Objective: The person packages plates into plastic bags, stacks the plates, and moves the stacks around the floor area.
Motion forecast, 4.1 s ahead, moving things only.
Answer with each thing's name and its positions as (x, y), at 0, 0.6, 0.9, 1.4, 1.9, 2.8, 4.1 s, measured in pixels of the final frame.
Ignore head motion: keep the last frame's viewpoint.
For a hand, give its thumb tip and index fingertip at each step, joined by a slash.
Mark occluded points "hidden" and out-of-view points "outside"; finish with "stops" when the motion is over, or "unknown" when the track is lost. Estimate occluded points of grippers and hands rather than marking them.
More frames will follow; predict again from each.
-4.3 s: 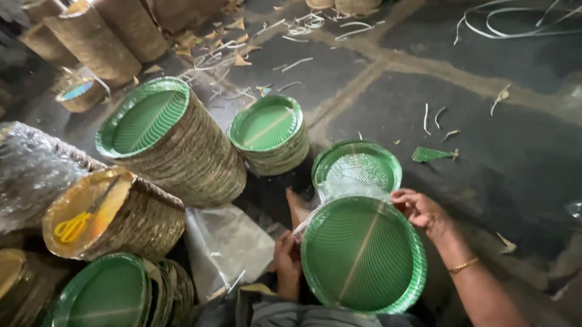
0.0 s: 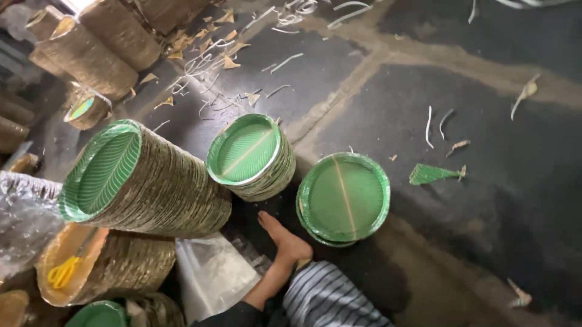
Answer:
green paper plates: (243, 150) (243, 150) (243, 150) (243, 150) (251, 151) outside (352, 185)
bunch of green paper plates: (96, 317) (96, 317) (96, 317) (96, 317) (96, 317) (96, 317) (269, 293)

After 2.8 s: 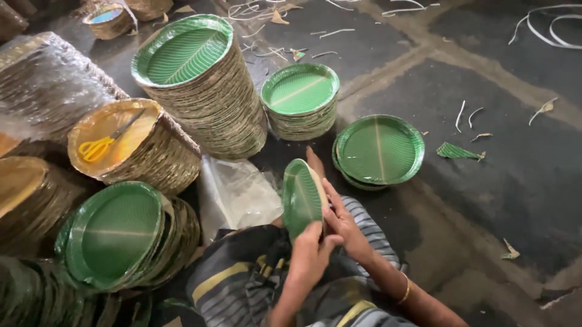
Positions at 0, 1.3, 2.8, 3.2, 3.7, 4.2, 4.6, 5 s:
green paper plates: (303, 200) (384, 133) hidden hidden hidden hidden hidden hidden
bunch of green paper plates: (114, 233) (289, 204) (278, 212) (291, 204) (340, 201) (346, 206) (336, 199) (346, 209)
left hand: (332, 232)/(323, 229) (254, 242)/(255, 232) (305, 259)/(305, 252) (265, 229)/(241, 222) (305, 202)/(297, 191) (306, 195)/(302, 192) (361, 204)/(336, 181) (370, 228)/(362, 191)
right hand: (324, 209)/(324, 181) (419, 167)/(416, 158) (328, 198)/(317, 188) (332, 214)/(330, 178) (380, 194)/(379, 181) (385, 209)/(383, 193) (376, 212)/(377, 195) (379, 183)/(372, 166)

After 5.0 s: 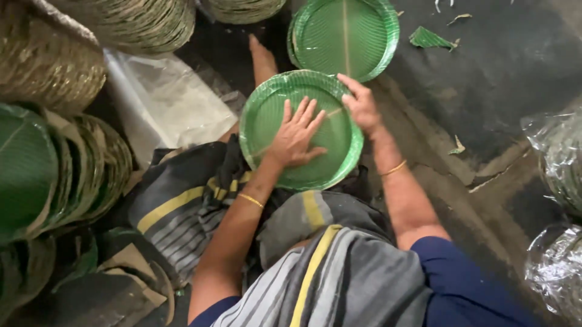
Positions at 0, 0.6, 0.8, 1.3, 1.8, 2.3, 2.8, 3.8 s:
bunch of green paper plates: (302, 130) (300, 125) (295, 125) (306, 114) (288, 104) (262, 123) (270, 129) hidden
green leaf-pattern plates with crumpled rims: (16, 168) (16, 168) (16, 168) (16, 168) (16, 168) outside outside (272, 118)
left hand: (327, 151)/(321, 108) (328, 160)/(328, 115) (321, 159)/(321, 116) (311, 142)/(295, 107) (86, 170)/(87, 168) (57, 179)/(47, 184) outside (295, 199)/(295, 189)
right hand: (341, 98)/(334, 77) (338, 94)/(341, 94) (338, 89)/(338, 94) (350, 110)/(342, 98) (329, 120)/(321, 105) (302, 127)/(295, 114) (309, 132)/(303, 120) (347, 122)/(331, 118)

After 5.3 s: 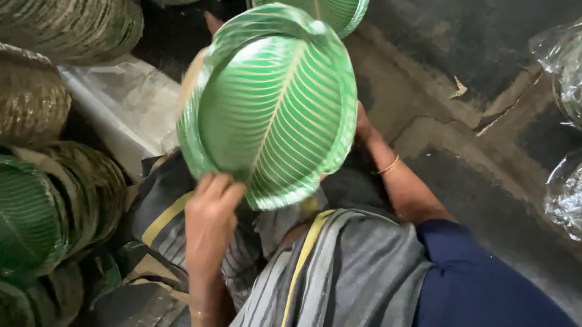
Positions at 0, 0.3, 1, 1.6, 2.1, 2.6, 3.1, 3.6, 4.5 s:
green leaf-pattern plates with crumpled rims: (270, 106) (260, 104) (243, 107) (250, 100) (253, 91) (226, 178) hidden hidden hidden
green paper plates: outside outside outside outside outside (245, 71) (234, 128) (165, 177) (142, 182)
left hand: (233, 202)/(240, 188) (270, 163)/(264, 141) (297, 118)/(268, 91) outside outside (304, 148)/(310, 121) (292, 179)/(286, 154) (221, 200)/(209, 185) (236, 212)/(224, 208)
right hand: (334, 106)/(331, 97) (336, 96)/(325, 99) (301, 110)/(292, 97) (312, 114)/(306, 116) (316, 114)/(314, 118) (327, 104)/(318, 103) (295, 121)/(290, 110) (210, 200)/(202, 145) (195, 198)/(192, 145)

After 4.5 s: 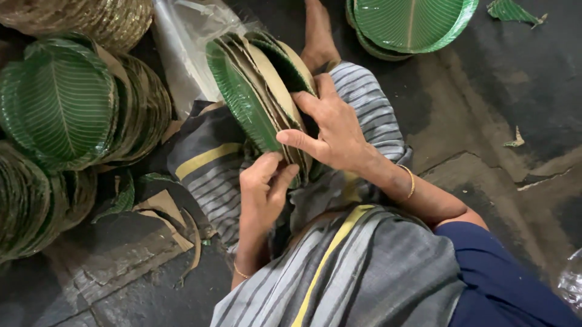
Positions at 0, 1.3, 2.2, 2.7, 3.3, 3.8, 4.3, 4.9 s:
green paper plates: (259, 104) (250, 112) (254, 112) (251, 111) (274, 114) (264, 111) (268, 108) (269, 104)
left hand: (296, 170)/(288, 162) (276, 153)/(272, 147) (276, 157)/(280, 150) (265, 148)/(265, 152) (173, 189)/(172, 170) (260, 144)/(261, 144) (267, 144)/(269, 140) (300, 157)/(282, 143)
right hand: (279, 141)/(289, 95) (276, 177)/(284, 111) (279, 173)/(286, 119) (277, 180)/(285, 123) (303, 133)/(308, 115) (294, 135)/(301, 117) stops

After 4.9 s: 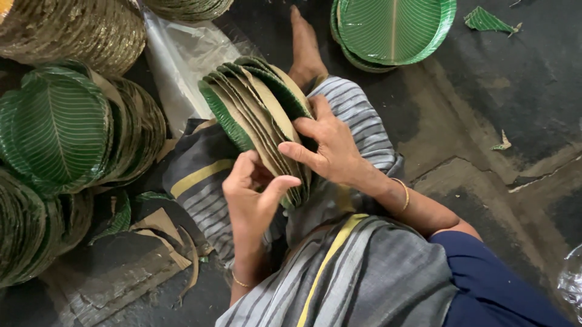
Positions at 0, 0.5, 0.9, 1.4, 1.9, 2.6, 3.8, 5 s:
green paper plates: (259, 125) (275, 119) (336, 65) (358, 96) (361, 104) (371, 107) (368, 104) (361, 109)
left hand: (293, 173)/(274, 160) (287, 148)/(268, 144) (305, 153)/(320, 138) (311, 101)/(299, 88) (311, 103)/(303, 97) (312, 109)/(308, 106) (322, 84)/(316, 86) (226, 106)/(225, 103)
right hand: (284, 151)/(294, 132) (349, 124)/(343, 84) (432, 93)/(426, 63) (406, 102)/(406, 89) (321, 124)/(346, 81) (326, 124)/(334, 82) (318, 137)/(325, 86) (313, 136)/(323, 91)

